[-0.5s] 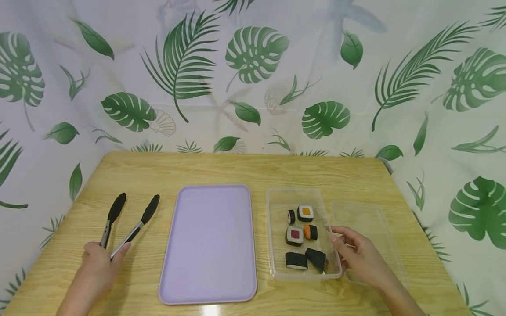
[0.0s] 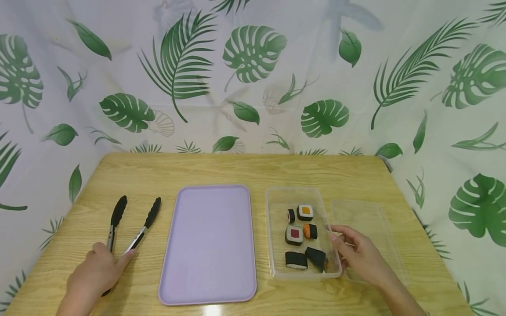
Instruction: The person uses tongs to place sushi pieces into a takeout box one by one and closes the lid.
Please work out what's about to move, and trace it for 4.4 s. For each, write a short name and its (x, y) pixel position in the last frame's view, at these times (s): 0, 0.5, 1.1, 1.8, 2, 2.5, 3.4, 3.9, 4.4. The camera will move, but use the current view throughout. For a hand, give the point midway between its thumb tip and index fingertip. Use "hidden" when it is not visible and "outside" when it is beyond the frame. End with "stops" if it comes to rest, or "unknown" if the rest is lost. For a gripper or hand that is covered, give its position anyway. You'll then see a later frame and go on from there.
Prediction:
clear plastic box lid: (367, 236) (367, 236) (367, 236) (367, 236) (367, 236) (369, 241) (383, 207) (359, 184) (338, 188)
left hand: (140, 247) (153, 232) (291, 215) (366, 200) (365, 203) (369, 205) (361, 177) (332, 166) (301, 180)
right hand: (330, 223) (330, 223) (353, 217) (391, 219) (390, 219) (390, 221) (422, 211) (395, 194) (380, 200)

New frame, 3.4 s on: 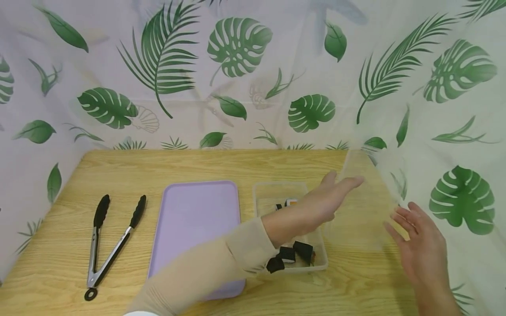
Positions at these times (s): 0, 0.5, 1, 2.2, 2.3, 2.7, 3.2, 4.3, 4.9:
clear plastic box lid: (366, 200) (343, 179) (323, 183) (290, 223) stops
left hand: (347, 172) (318, 161) (287, 176) (269, 222) (269, 225) (284, 197) (285, 185) (281, 188) unknown
right hand: (404, 203) (378, 187) (364, 194) (332, 222) (330, 221) (316, 195) (298, 190) (296, 192) unknown

